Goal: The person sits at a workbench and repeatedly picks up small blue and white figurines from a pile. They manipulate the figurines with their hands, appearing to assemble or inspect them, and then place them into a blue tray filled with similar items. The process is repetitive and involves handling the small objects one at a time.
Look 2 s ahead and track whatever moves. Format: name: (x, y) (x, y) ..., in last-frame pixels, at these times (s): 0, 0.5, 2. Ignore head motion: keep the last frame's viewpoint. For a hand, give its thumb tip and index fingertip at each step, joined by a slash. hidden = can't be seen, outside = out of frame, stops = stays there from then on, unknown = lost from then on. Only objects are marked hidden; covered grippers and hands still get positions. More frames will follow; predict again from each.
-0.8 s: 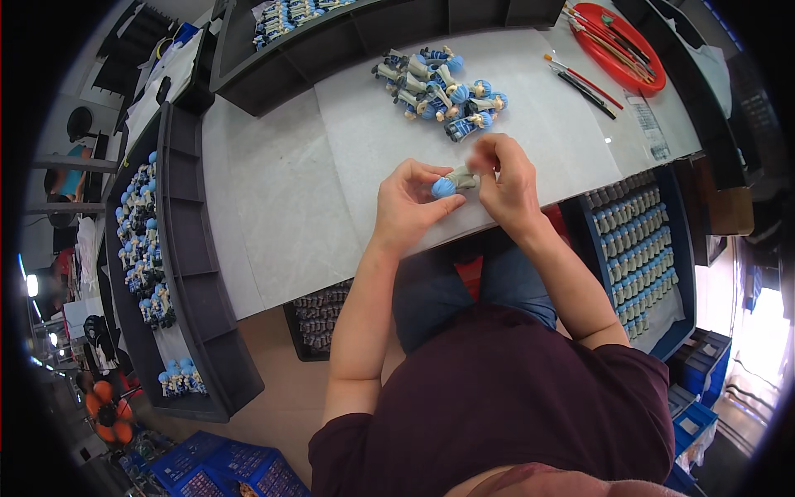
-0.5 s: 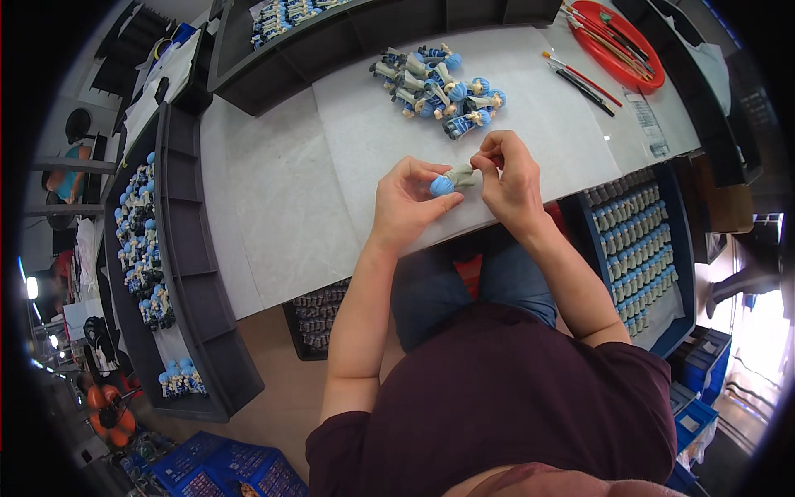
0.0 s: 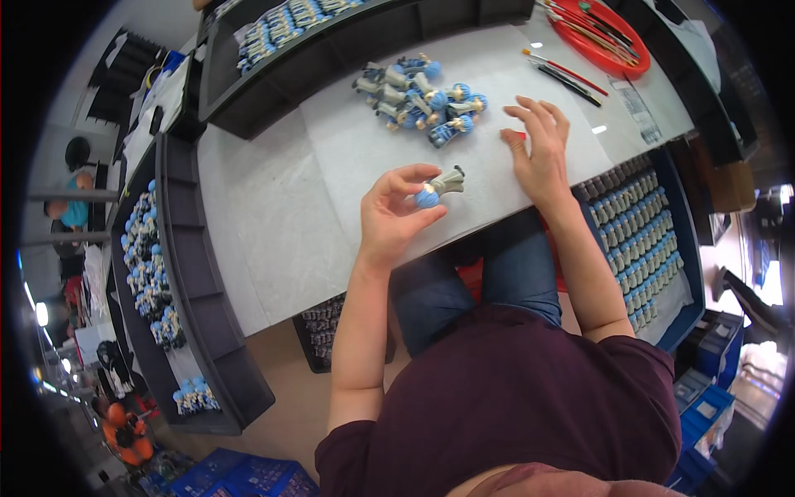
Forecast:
blue-haired figurine in grey outfit: (440, 188) (582, 175) hidden
small flat red tool: (513, 152) (547, 141) hidden
left hand: (443, 212)/(421, 194) (439, 222)/(433, 192) (425, 199)/(424, 182)
right hand: (508, 133)/(510, 110) (593, 193)/(600, 179) (508, 155)/(498, 136)

